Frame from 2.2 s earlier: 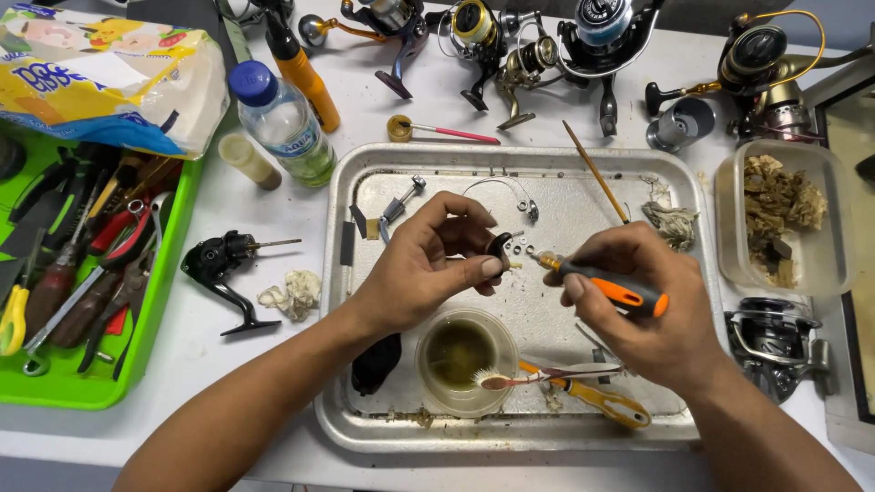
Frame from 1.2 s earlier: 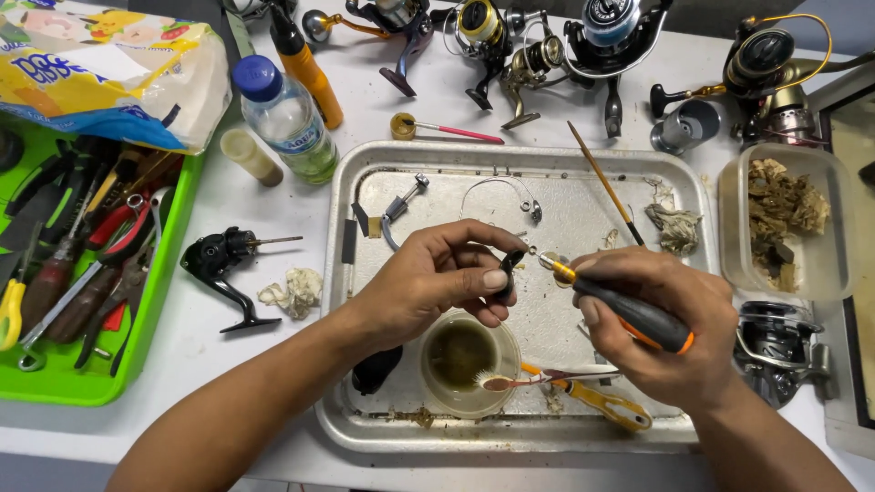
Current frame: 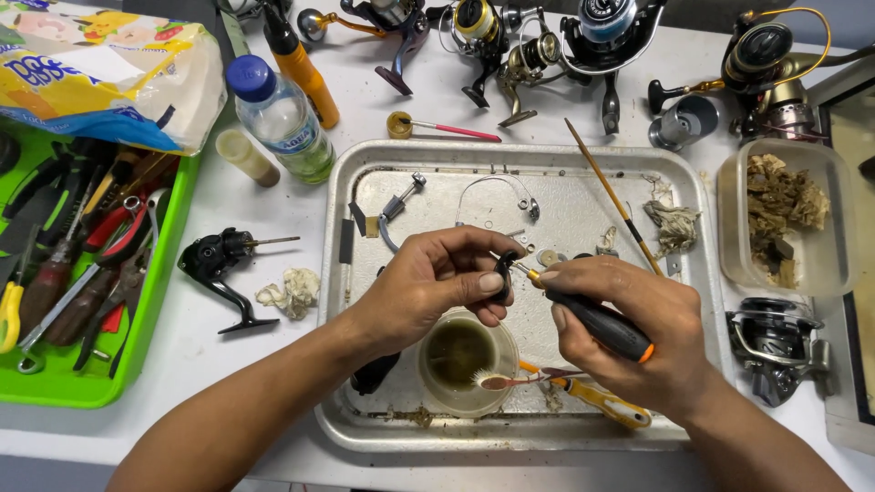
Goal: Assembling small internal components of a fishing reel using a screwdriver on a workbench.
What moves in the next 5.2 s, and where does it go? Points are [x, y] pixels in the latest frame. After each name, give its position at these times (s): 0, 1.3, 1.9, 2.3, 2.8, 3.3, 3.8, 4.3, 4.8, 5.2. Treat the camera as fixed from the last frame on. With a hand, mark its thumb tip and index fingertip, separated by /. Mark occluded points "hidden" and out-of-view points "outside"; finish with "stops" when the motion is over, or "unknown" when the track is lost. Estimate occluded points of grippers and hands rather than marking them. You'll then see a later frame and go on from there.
black and orange screwdriver: [595, 318] [583, 314] [594, 305] [597, 285] [625, 305] [605, 305] [602, 308] [589, 317] [582, 324] [592, 325]
small black reel bail arm: [503, 273] [497, 275] [499, 276] [500, 276] [506, 278] [506, 281] [504, 284] [500, 284] [495, 290] [492, 299]
left hand: [500, 281]/[520, 254] [501, 282]/[508, 259] [501, 286]/[516, 256] [499, 287]/[517, 259] [503, 289]/[521, 257] [506, 292]/[516, 258] [510, 297]/[516, 271] [503, 291]/[509, 271] [499, 295]/[507, 275] [493, 302]/[509, 286]
right hand: [557, 310]/[546, 286] [549, 303]/[537, 279] [556, 305]/[544, 282] [562, 289]/[544, 269] [589, 304]/[584, 273] [568, 302]/[559, 277] [562, 300]/[553, 277] [550, 302]/[546, 281] [542, 314]/[542, 293] [554, 328]/[541, 301]

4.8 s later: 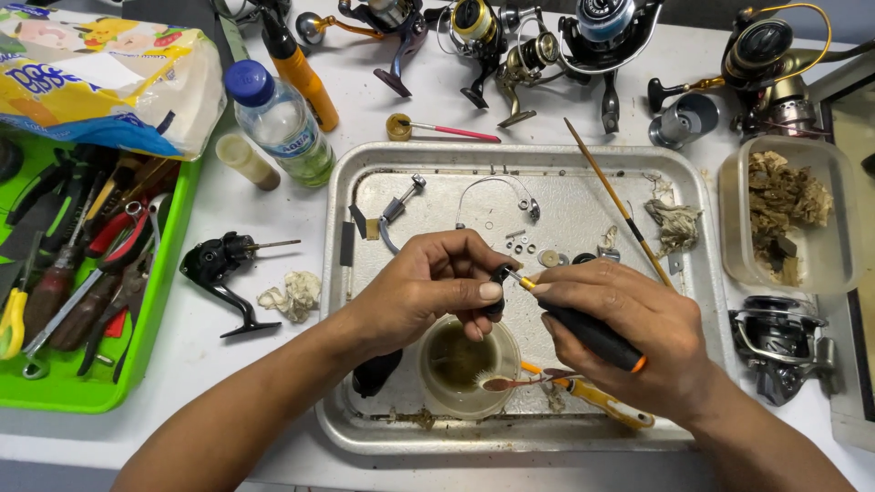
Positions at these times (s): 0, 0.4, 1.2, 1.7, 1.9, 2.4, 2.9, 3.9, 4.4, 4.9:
black and orange screwdriver: [582, 325] [593, 326] [608, 315] [606, 312] [607, 313] [605, 313] [606, 314] [599, 313] [590, 320] [601, 307]
small black reel bail arm: [495, 291] [493, 301] [510, 307] [508, 303] [508, 302] [506, 303] [508, 300] [501, 309] [501, 305] [494, 303]
left hand: [499, 296]/[507, 276] [493, 303]/[509, 287] [503, 313]/[522, 289] [498, 307]/[518, 282] [498, 308]/[516, 282] [495, 307]/[515, 282] [497, 305]/[515, 282] [493, 314]/[506, 294] [499, 311]/[515, 289] [487, 305]/[508, 279]
right hand: [542, 315]/[542, 294] [555, 329]/[541, 302] [581, 320]/[555, 296] [576, 317]/[556, 294] [578, 317]/[556, 296] [575, 318]/[554, 295] [580, 317]/[557, 299] [573, 315]/[549, 301] [558, 322]/[534, 309] [571, 327]/[552, 291]

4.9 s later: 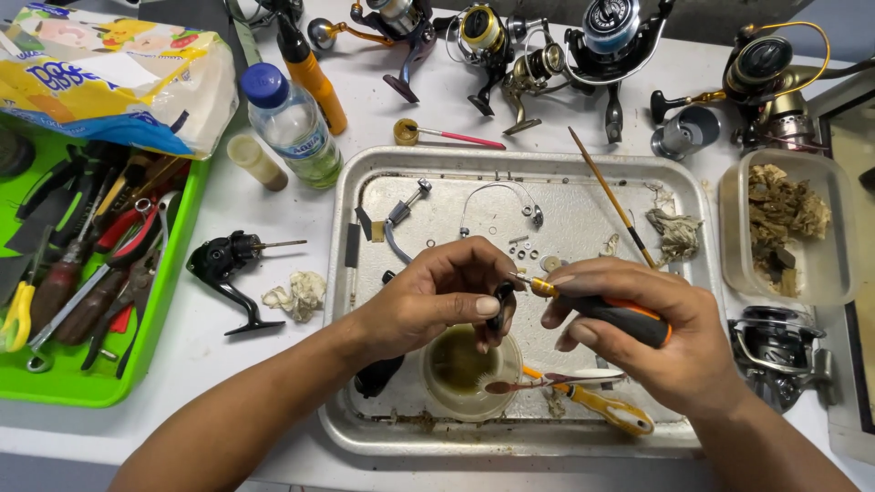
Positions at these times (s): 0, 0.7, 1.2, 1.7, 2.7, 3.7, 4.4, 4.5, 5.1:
black and orange screwdriver: [604, 312] [579, 312] [574, 313] [562, 313] hidden [582, 313] hidden hidden hidden
small black reel bail arm: [499, 306] [500, 298] [508, 296] [523, 305] [524, 317] [520, 305] stops
left hand: [493, 308]/[514, 282] [494, 299]/[517, 281] [500, 302]/[518, 283] [512, 321]/[520, 295] [518, 335]/[510, 316] [516, 314]/[536, 284] [519, 319]/[536, 290] stops
right hand: [574, 331]/[556, 296] [547, 317]/[534, 292] [537, 313]/[537, 289] [531, 313]/[538, 286] [526, 321]/[540, 313] [549, 307]/[550, 292] [539, 312]/[535, 297] [537, 312]/[536, 299] [535, 316]/[528, 301]

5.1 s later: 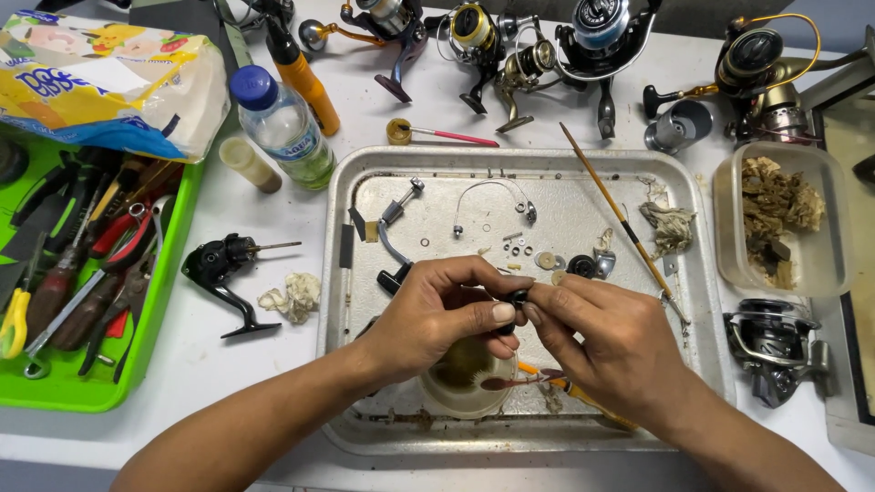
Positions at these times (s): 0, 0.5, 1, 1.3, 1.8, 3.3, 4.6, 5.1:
black and orange screwdriver: hidden hidden hidden hidden [580, 330] [681, 225] [579, 310] [595, 296]
small black reel bail arm: [517, 302] [513, 302] [518, 296] [521, 298] [523, 301] [458, 231] [515, 307] [482, 262]
crumpled grey stained rag: [669, 227] [669, 227] [669, 227] [669, 227] [669, 227] [664, 232] [529, 300] [537, 277]
left hand: [512, 314]/[527, 292] [513, 314]/[520, 298] [512, 307]/[528, 282] [515, 310]/[532, 285] [514, 314]/[534, 288] [449, 254]/[483, 212] [525, 324]/[512, 310] [493, 288]/[508, 271]
right hand: [529, 313]/[522, 298] [524, 309]/[524, 305] [533, 304]/[532, 291] [536, 309]/[531, 296] [539, 315]/[531, 305] [671, 242]/[684, 230] [538, 305]/[544, 295] [551, 292]/[549, 269]

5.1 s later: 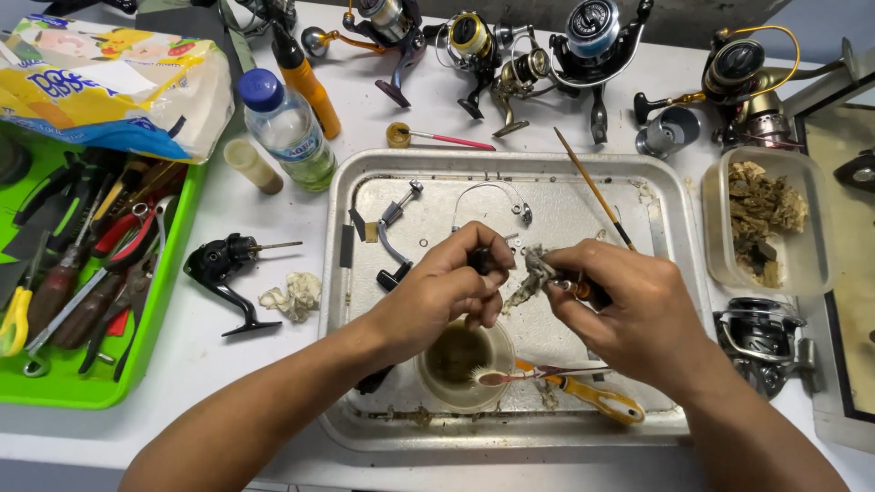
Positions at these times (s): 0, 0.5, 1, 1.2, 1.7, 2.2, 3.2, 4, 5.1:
black and orange screwdriver: [589, 292] [577, 287] [585, 287] [588, 286] [596, 286] [704, 208] [582, 294] [587, 331] [582, 344]
small black reel bail arm: [480, 260] [467, 257] [485, 284] [474, 275] [469, 266] [466, 230] [513, 286] [509, 293] [510, 300]
crumpled grey stained rag: [533, 272] [517, 262] [518, 282] [510, 273] [545, 267] [670, 222] [654, 228] stops
left hand: [490, 284]/[505, 269] [511, 267]/[506, 269] [493, 294]/[507, 281] [484, 287]/[502, 279] [518, 276]/[524, 256] [475, 243]/[473, 231] [518, 305]/[517, 282] [499, 293]/[518, 264] [505, 303]/[527, 280]
right hand: [546, 289]/[544, 266] [540, 300]/[547, 268] [527, 295]/[538, 292] [538, 295]/[548, 286] [551, 286]/[552, 255] [683, 222]/[707, 196] [531, 290]/[532, 300] [547, 332]/[539, 301] [537, 344]/[533, 325]

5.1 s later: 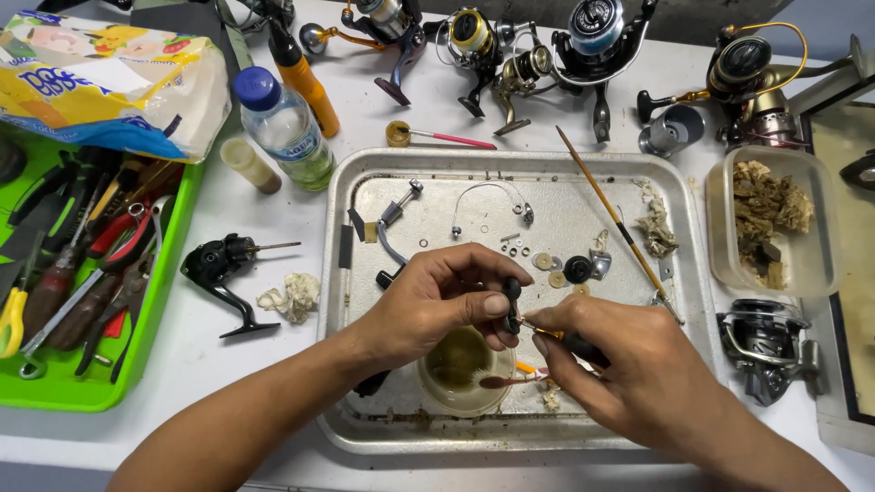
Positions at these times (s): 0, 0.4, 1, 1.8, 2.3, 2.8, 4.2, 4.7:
right hand: [539, 348]/[536, 329] [542, 340]/[532, 320] [542, 320]/[534, 317] [545, 332]/[534, 326] stops

